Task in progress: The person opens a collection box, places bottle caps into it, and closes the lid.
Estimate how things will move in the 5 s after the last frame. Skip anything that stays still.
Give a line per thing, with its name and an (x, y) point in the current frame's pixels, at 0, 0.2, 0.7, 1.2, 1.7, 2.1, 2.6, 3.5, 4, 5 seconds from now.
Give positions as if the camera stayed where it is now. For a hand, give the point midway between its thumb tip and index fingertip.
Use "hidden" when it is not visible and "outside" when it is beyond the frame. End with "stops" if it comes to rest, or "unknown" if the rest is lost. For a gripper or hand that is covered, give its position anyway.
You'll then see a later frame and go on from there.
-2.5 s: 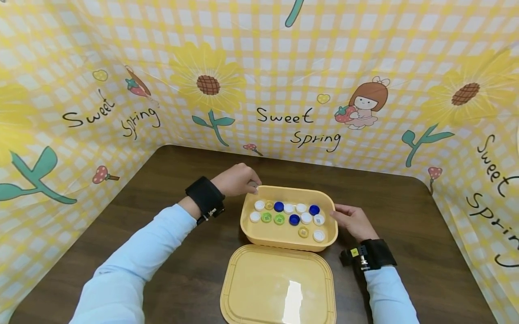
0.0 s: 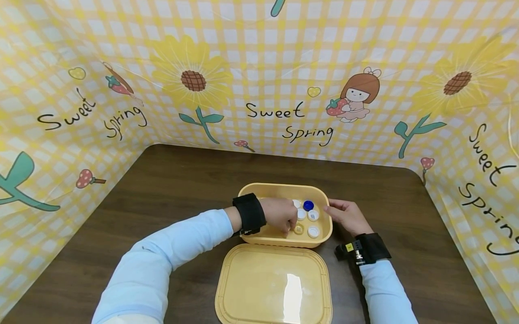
left hand: (278, 232) (280, 233) (283, 234) (283, 233) (280, 228) (278, 213) (247, 195) (237, 200) (237, 199) (226, 187)
right hand: (314, 204) (314, 203) (314, 203) (314, 204) (314, 203) (314, 204) (314, 204) (314, 204) (314, 204) (329, 199)

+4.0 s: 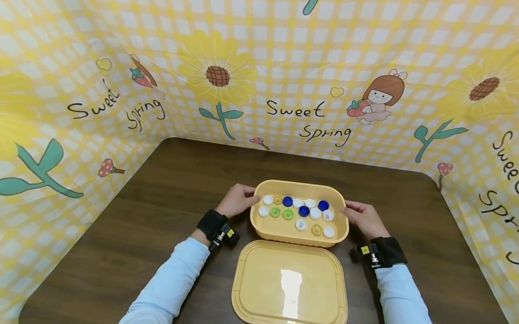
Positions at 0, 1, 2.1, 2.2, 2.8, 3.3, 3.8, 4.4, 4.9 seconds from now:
yellow plastic box lid: (289, 282) (289, 282) (289, 282) (289, 282) (292, 282) (293, 283) (303, 262) (304, 201) (299, 197)
left hand: (253, 196) (244, 183) (238, 259) (237, 263) (233, 265) (231, 262) (230, 245) (242, 199) (249, 195)
right hand: (330, 204) (347, 199) (331, 279) (331, 283) (334, 287) (340, 293) (352, 274) (346, 207) (335, 198)

